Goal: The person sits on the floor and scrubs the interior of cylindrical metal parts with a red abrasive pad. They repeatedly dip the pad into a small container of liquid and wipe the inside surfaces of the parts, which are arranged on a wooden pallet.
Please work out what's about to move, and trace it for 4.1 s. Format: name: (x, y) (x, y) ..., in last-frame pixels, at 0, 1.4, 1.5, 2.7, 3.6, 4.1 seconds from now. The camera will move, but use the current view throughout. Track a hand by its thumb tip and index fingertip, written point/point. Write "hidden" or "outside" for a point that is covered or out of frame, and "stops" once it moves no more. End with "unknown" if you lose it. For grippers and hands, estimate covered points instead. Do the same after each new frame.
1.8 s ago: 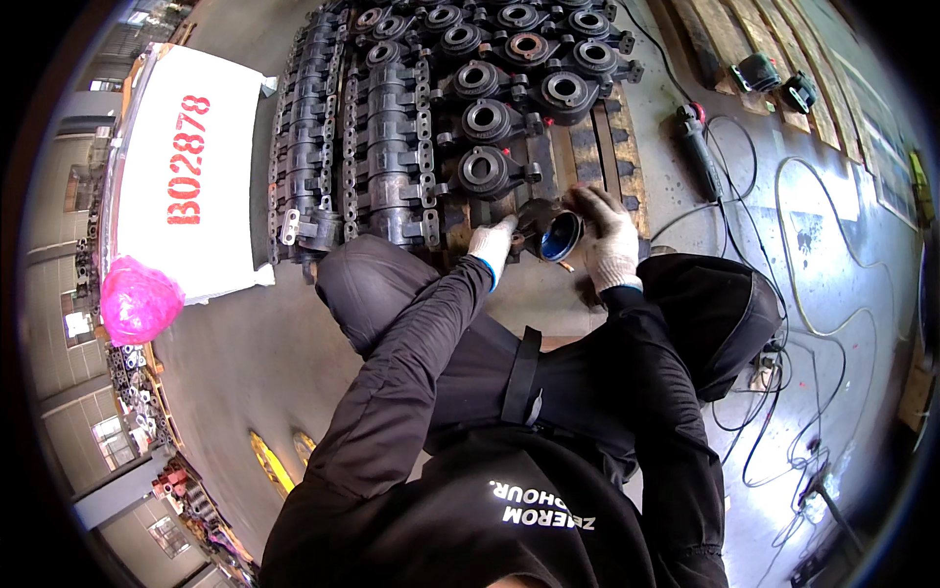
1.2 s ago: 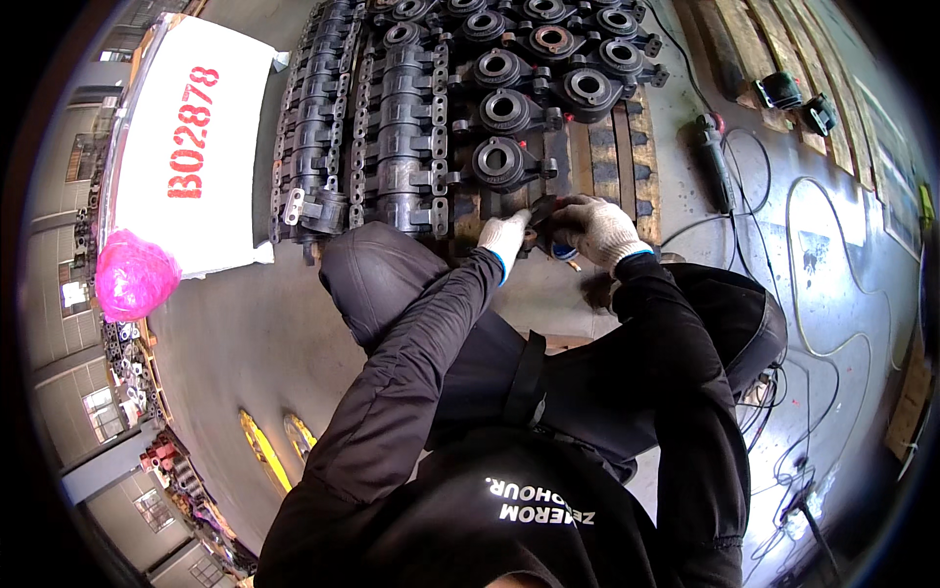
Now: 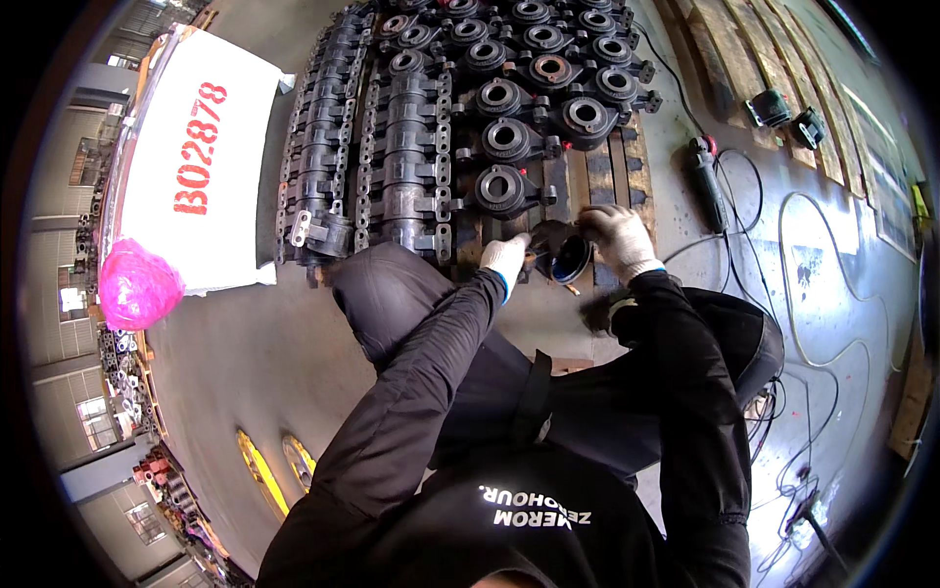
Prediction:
dark red abrasive pad: (586, 228) (546, 242) (546, 242) (584, 229) (585, 217) (590, 243)
right hand: (590, 233)/(583, 221) (557, 256)/(538, 246) (560, 256)/(539, 246) (589, 230)/(584, 221) (583, 213)/(582, 206) (588, 238)/(589, 231)

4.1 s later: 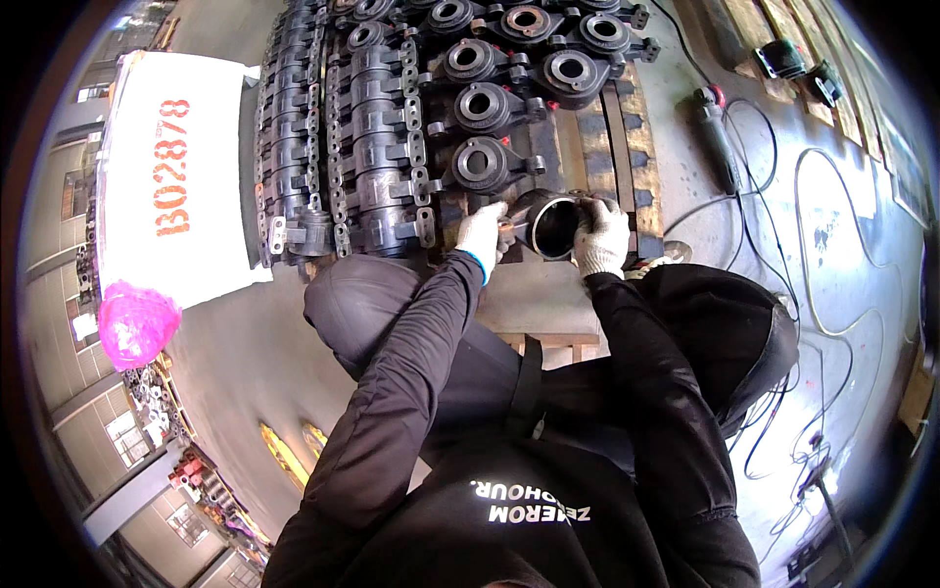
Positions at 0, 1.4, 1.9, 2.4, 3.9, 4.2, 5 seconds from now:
dark red abrasive pad: (586, 215) (602, 221) (607, 227) (597, 226) (573, 182) (577, 181) (596, 220)
left hand: (500, 203)/(503, 220) (497, 206)/(502, 225) (503, 208)/(508, 223) (497, 229)/(500, 238) (480, 230)/(486, 240) (478, 231)/(484, 243) (513, 230)/(518, 246)
right hand: (583, 209)/(584, 202) (603, 191)/(607, 193) (620, 189)/(621, 195) (599, 194)/(603, 195) (571, 172)/(571, 171) (578, 166)/(577, 170) (594, 209)/(600, 204)

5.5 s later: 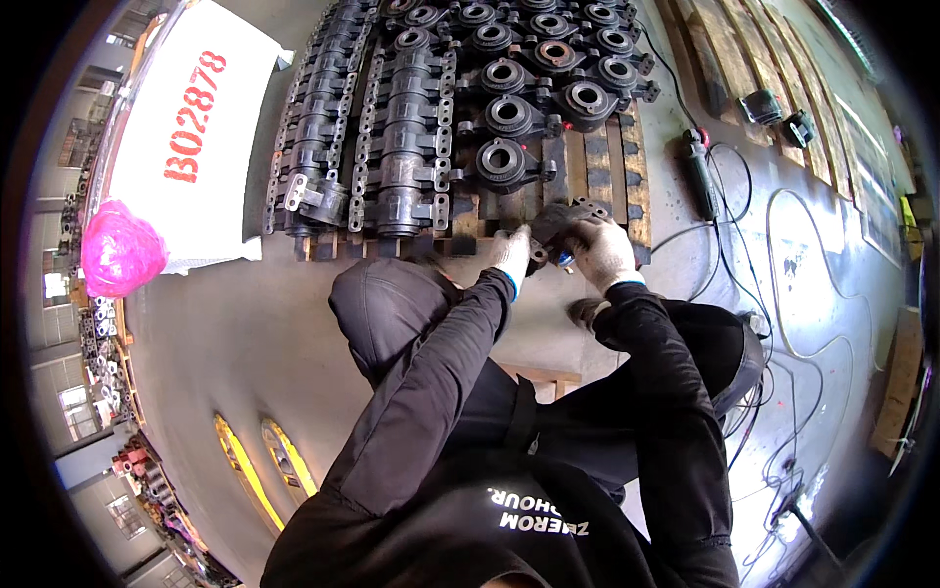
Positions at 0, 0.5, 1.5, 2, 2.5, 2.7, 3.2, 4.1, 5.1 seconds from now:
dark red abrasive pad: (573, 238) (554, 260) (544, 269) (552, 257) (552, 260) (558, 250) (565, 263) (578, 287) (523, 320)
left hand: (524, 227)/(523, 235) (530, 236)/(530, 243) (523, 236)/(530, 243) (526, 238)/(534, 244) (527, 237)/(532, 246) (524, 233)/(523, 237) (530, 234)/(528, 242) (536, 230)/(540, 241) (523, 248)/(529, 269)
right hand: (574, 241)/(568, 227) (557, 255)/(562, 250) (555, 260)/(558, 257) (568, 245)/(571, 246) (558, 254)/(562, 252) (566, 244)/(571, 241) (551, 261)/(556, 254) (572, 260)/(575, 260) (551, 268)/(546, 274)

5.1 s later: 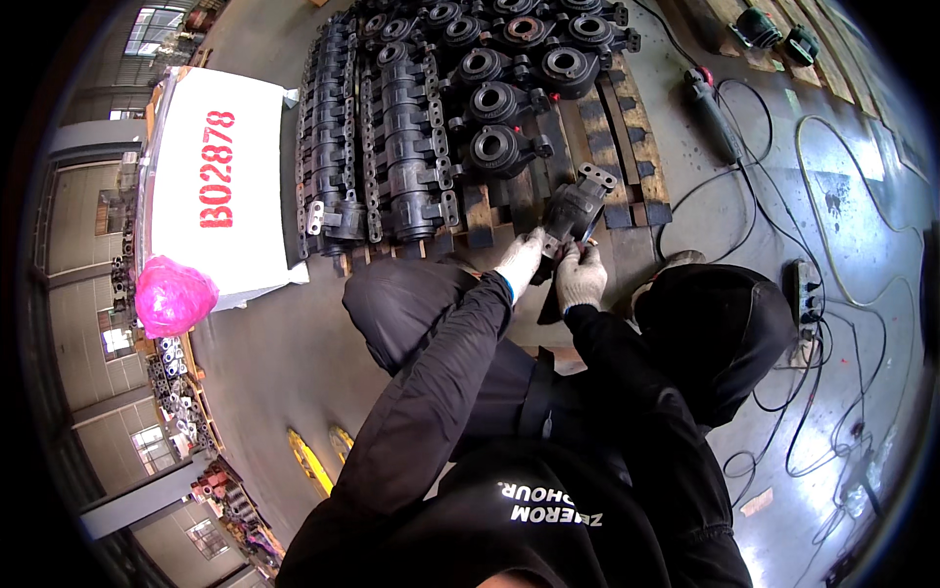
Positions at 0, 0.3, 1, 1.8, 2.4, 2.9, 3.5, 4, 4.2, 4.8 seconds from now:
black cylindrical metal housing: (574, 209) (577, 208) (581, 202) (564, 204) (568, 199) (571, 203) (569, 203) (586, 203) (587, 205) (588, 190)
dark red abrasive pad: (552, 300) (585, 279) (569, 252) (545, 279) (558, 231) (587, 250) (574, 252) (593, 274) (580, 281) (596, 251)
left hand: (539, 227)/(551, 247) (550, 222)/(563, 241) (554, 221)/(566, 239) (518, 209)/(535, 225) (524, 213)/(539, 228) (525, 209)/(539, 226) (528, 212)/(544, 228) (583, 240)/(561, 205) (590, 272)/(575, 209) (572, 216)/(576, 186)
right hand: (572, 243)/(571, 249) (615, 230)/(606, 237) (585, 256)/(574, 230) (548, 289)/(542, 273) (561, 241)/(560, 213) (583, 247)/(590, 238) (573, 252)/(580, 244) (605, 249)/(610, 250) (598, 243)/(604, 241) (616, 222)/(621, 223)

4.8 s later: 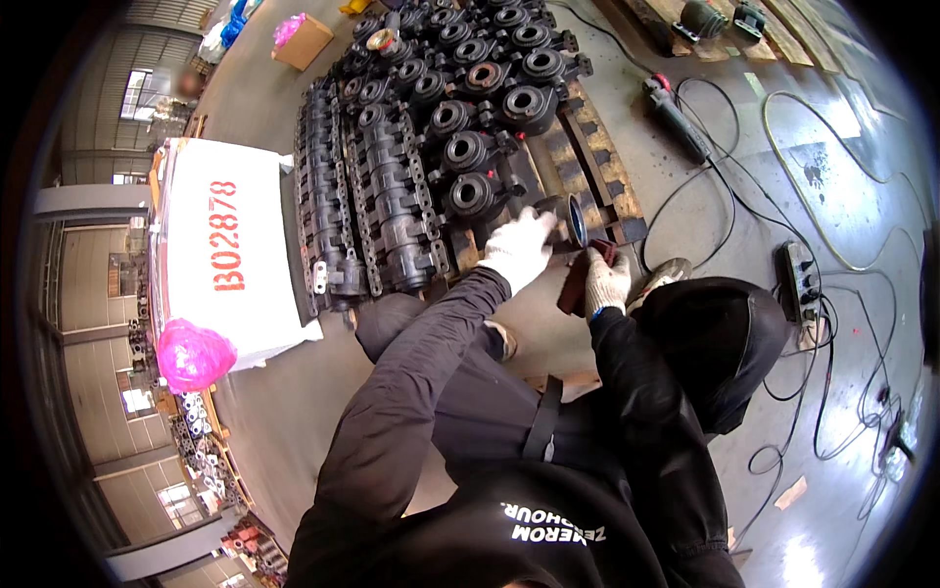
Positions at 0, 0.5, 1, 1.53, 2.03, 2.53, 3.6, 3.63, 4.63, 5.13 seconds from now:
black cylindrical metal housing: (558, 223) (564, 198) (549, 197) (548, 194) stops
dark red abrasive pad: (579, 279) (595, 177) (582, 196) (565, 160) (546, 149) (550, 152) (537, 145) (539, 147) (558, 170) (569, 179)
left hand: (546, 251)/(547, 222) (560, 182)/(547, 167) (545, 181)/(532, 162) (538, 181)/(534, 157) (533, 177)/(536, 146) (535, 178)/(534, 151) (528, 170)/(522, 151) stops
right hand: (592, 249)/(598, 249) (592, 174)/(598, 166) (576, 197)/(579, 190) (563, 166)/(569, 151) (555, 166)/(548, 147) (563, 160)/(559, 141) (548, 152)/(540, 137) (552, 160)/(543, 144) (574, 188)/(556, 164) (581, 198)/(564, 176)

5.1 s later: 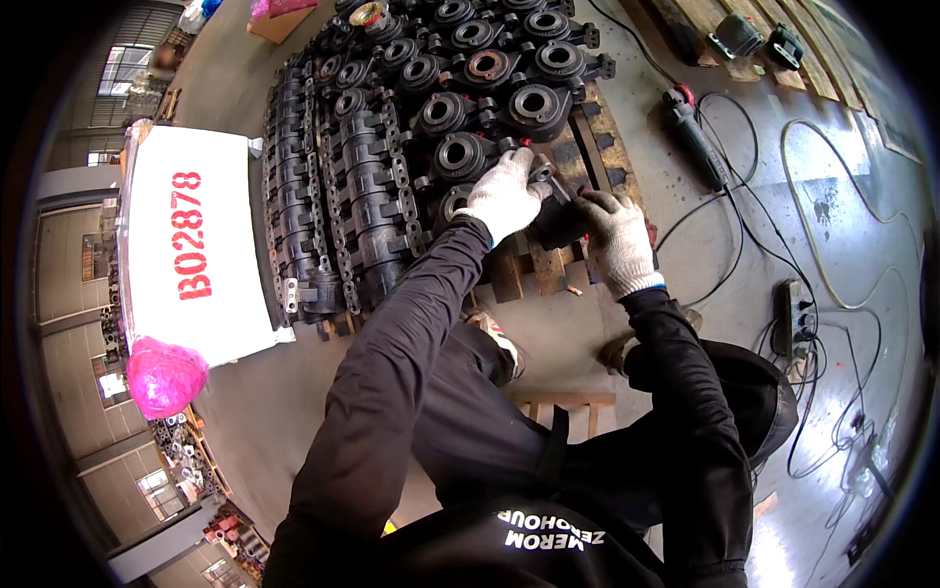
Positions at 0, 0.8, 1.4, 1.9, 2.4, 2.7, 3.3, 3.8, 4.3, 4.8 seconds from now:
black cylindrical metal housing: (554, 210) (561, 224) (570, 234) (565, 234) (566, 236) (570, 239) (566, 238) (567, 236) (554, 228) (548, 218)
dark red abrasive pad: (583, 206) (586, 202) (596, 222) (585, 209) (590, 218) (582, 205) (583, 216) (580, 209) (582, 247) (579, 246)
left hand: (541, 186)/(527, 160) (556, 212)/(547, 186) (578, 211)/(557, 204) (578, 219)/(555, 209) (575, 216)/(554, 210) (572, 226)/(554, 218) (563, 239)/(549, 230) (562, 234)/(552, 223) (528, 206)/(516, 205) (520, 176)/(501, 187)
right hand: (594, 229)/(577, 202) (590, 219)/(579, 194) (592, 236)/(585, 211) (586, 226)/(579, 204) (588, 234)/(579, 211) (579, 215)/(574, 203) (591, 214)/(587, 205) (577, 198)/(574, 200) (588, 209)/(578, 212) (597, 215)/(590, 212)

